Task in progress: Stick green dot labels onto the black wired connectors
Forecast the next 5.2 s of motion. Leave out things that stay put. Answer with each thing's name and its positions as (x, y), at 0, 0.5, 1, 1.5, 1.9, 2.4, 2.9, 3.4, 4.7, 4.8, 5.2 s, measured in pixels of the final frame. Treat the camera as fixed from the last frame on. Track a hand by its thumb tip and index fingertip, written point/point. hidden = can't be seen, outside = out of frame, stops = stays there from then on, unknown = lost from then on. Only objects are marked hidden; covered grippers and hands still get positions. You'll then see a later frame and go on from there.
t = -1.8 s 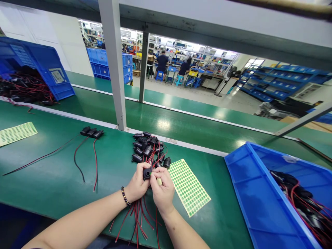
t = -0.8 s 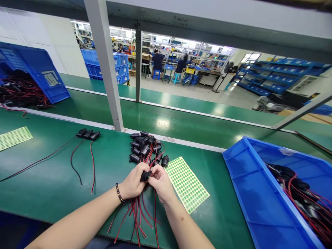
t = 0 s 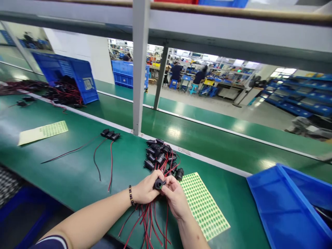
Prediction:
black connector with wires: (159, 184) (130, 143) (122, 138) stops
black connector with wires: hidden hidden hidden hidden hidden hidden hidden (161, 162) (155, 168) (155, 167) (160, 181)
small yellow sheet of green dot labels: hidden (170, 203) (183, 205) (182, 204) (180, 200) (173, 195) (170, 197) (173, 206) stops
left hand: (158, 190)/(163, 182) (129, 148)/(130, 142) (125, 142)/(123, 131) (171, 191)/(168, 191) (170, 184)/(169, 185) (170, 180)/(167, 189) (169, 181)/(166, 190) (165, 165)/(166, 159) (157, 169)/(159, 168) (157, 170)/(157, 167) (163, 188)/(163, 178)
right hand: (162, 186)/(167, 184) (169, 179)/(171, 182) (183, 175)/(183, 179) (179, 192)/(179, 189) (175, 191)/(174, 186) (173, 183)/(170, 183) (172, 184)/(172, 186) (180, 180)/(179, 183) (176, 178)/(177, 185) (176, 178)/(176, 184) (169, 182)/(169, 187)

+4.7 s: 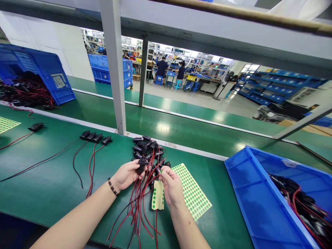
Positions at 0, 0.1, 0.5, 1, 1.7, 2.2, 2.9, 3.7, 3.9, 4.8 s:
black connector with wires: (142, 165) (141, 164) (147, 177) (147, 179) (147, 180) (147, 182) (147, 183) (127, 151) (118, 144) (106, 140)
left hand: (143, 166)/(145, 164) (143, 167)/(144, 164) (150, 184)/(150, 173) (148, 185)/(150, 176) (148, 185)/(150, 177) (147, 186)/(150, 178) (145, 188)/(152, 181) (128, 155)/(130, 148) (119, 147)/(118, 138) (161, 189)/(153, 192)
right hand: (162, 172)/(163, 178) (162, 172)/(163, 178) (156, 177)/(156, 181) (153, 179)/(153, 183) (152, 182)/(154, 186) (152, 184)/(156, 183) (151, 187)/(157, 183) (157, 174)/(161, 179) (155, 176)/(160, 180) (167, 174)/(166, 177)

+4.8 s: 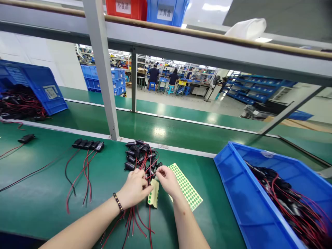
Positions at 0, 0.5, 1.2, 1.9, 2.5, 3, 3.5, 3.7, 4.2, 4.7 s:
black connector with wires: hidden hidden hidden (131, 163) (131, 167) (125, 157) (123, 156) (128, 162) (135, 169) (140, 174)
small yellow sheet of green dot labels: (154, 193) (150, 192) (145, 173) (149, 164) (142, 177) (145, 179) (143, 174) (141, 177) (138, 179) (143, 174)
left hand: (152, 187)/(145, 191) (149, 189)/(147, 191) (146, 178)/(145, 182) (133, 166)/(135, 161) (132, 171)/(130, 165) (128, 157)/(127, 155) (126, 155)/(126, 156) (134, 162)/(135, 161) (143, 175)/(141, 170) (146, 177)/(144, 173)
right hand: (157, 173)/(157, 175) (156, 181)/(153, 181) (149, 176)/(146, 176) (156, 173)/(155, 176) (155, 177)/(155, 180) (156, 173)/(156, 175) (151, 178)/(154, 178) (150, 179)/(153, 178) (154, 172)/(155, 176) (154, 171)/(154, 175)

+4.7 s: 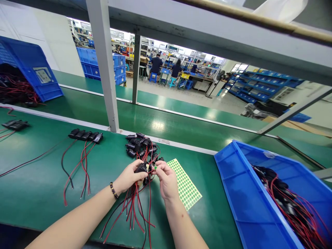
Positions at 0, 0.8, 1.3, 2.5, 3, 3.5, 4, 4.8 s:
black connector with wires: (141, 169) (144, 171) (144, 173) (145, 176) (143, 175) (145, 180) (137, 166) (101, 142)
small yellow sheet of green dot labels: (145, 171) (145, 164) (127, 173) stops
left hand: (148, 173)/(146, 168) (148, 176)/(145, 168) (148, 176)/(146, 170) (144, 179)/(147, 174) (145, 180)/(146, 173) (141, 183)/(147, 177) (142, 170)/(144, 160) (130, 161)/(124, 164)
right hand: (156, 167)/(156, 172) (150, 173)/(149, 176) (151, 173)/(149, 176) (149, 176)/(152, 175) (148, 177)/(151, 176) (147, 180)/(152, 178) (152, 169)/(154, 173) (153, 167)/(155, 173)

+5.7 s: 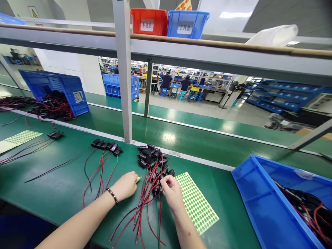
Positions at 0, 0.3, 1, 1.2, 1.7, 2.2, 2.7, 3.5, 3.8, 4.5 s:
small yellow sheet of green dot labels: (137, 179) (145, 183) (158, 183) (160, 180) (157, 174) (156, 173) (168, 199) stops
left hand: (133, 182)/(136, 184) (145, 180)/(142, 180) (158, 179)/(155, 180) (160, 182)/(157, 183) (158, 177)/(156, 185) (157, 178)/(156, 186) (160, 189)/(161, 194) (159, 186)/(161, 181) (158, 186)/(156, 165) (158, 186)/(158, 182)
right hand: (161, 178)/(163, 185) (162, 180)/(162, 181) (166, 181)/(165, 177) (163, 183)/(161, 180) (161, 184)/(158, 180) (161, 183)/(158, 182) (176, 177)/(181, 165) (158, 190)/(161, 173) (168, 181)/(166, 183) (165, 179)/(165, 184)

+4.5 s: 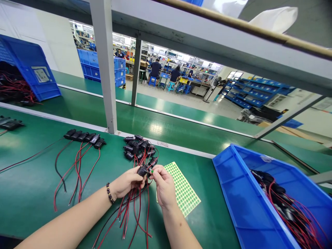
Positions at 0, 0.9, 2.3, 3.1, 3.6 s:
right hand: (154, 171)/(153, 176) (149, 177)/(147, 180) (147, 177)/(149, 179) (147, 182)/(152, 175) (147, 181)/(150, 173)

